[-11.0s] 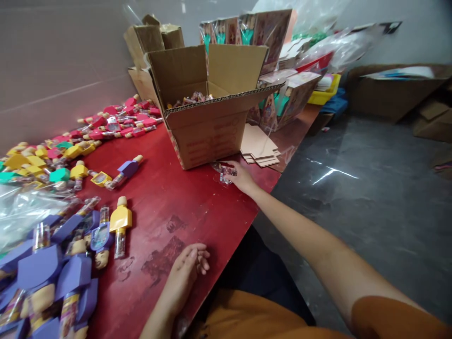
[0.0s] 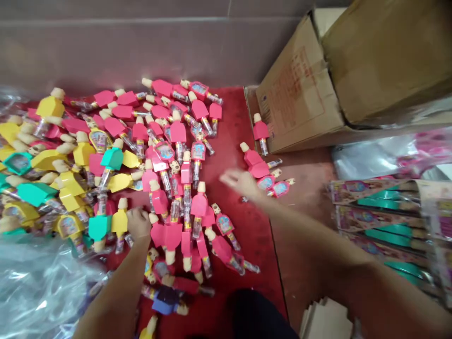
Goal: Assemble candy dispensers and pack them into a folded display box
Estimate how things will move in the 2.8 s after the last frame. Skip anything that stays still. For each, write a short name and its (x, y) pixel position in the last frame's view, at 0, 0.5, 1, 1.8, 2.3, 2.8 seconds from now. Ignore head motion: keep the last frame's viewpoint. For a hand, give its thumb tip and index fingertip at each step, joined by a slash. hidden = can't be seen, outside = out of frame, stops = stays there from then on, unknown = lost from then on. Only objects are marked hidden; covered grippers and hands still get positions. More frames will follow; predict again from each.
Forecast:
pile of pink candy dispensers: (180, 188) (180, 188) (180, 188) (185, 198) (179, 236) (189, 232)
pink candy dispenser: (261, 131) (261, 131) (255, 130) (211, 122) stops
pink candy dispenser: (280, 188) (280, 188) (280, 188) (280, 188) (280, 188) (253, 204)
left hand: (141, 211)/(144, 210) (148, 211)/(150, 209) (150, 214)/(153, 211) (147, 212)/(151, 207) (129, 215)/(128, 215) (133, 219)/(133, 220)

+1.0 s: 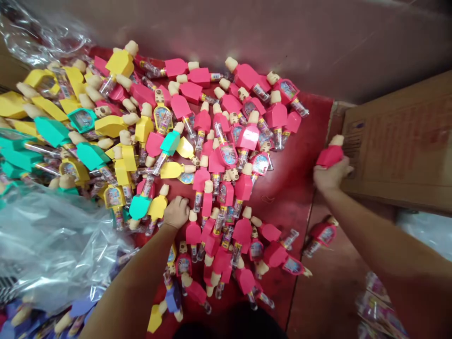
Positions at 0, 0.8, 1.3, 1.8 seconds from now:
pile of pink candy dispensers: (226, 198) (228, 205) (215, 243) (219, 238)
pink candy dispenser: (330, 157) (285, 132) stops
pink candy dispenser: (323, 234) (323, 234) (323, 234) (287, 232)
left hand: (184, 206)/(187, 202) (184, 204)/(188, 199) (168, 203)/(166, 202) (169, 207)/(170, 208)
right hand: (314, 164)/(332, 148) (226, 126)/(232, 110) (246, 207)/(244, 193) (295, 245)/(286, 232)

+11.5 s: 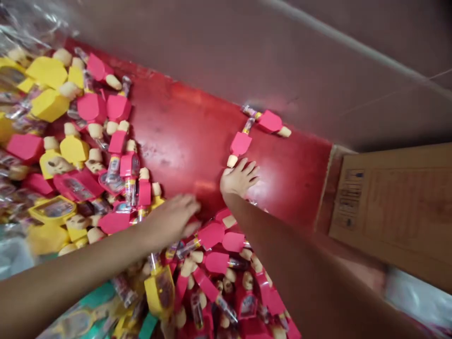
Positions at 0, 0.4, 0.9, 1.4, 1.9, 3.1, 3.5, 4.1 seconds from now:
pink candy dispenser: (241, 143) (241, 143) (245, 144) (272, 142) (298, 259) hidden hidden hidden
pink candy dispenser: (270, 121) (270, 121) (270, 121) (278, 123) (292, 216) hidden hidden hidden
pink candy dispenser: hidden hidden (327, 292) (327, 292) (327, 292) (327, 292) (314, 287) outside
right hand: (234, 170)/(248, 159) (239, 169)/(248, 159) (246, 153)/(250, 124) (274, 152)/(283, 131) (292, 258)/(294, 226) outside/(240, 317) (298, 282)/(319, 269) outside

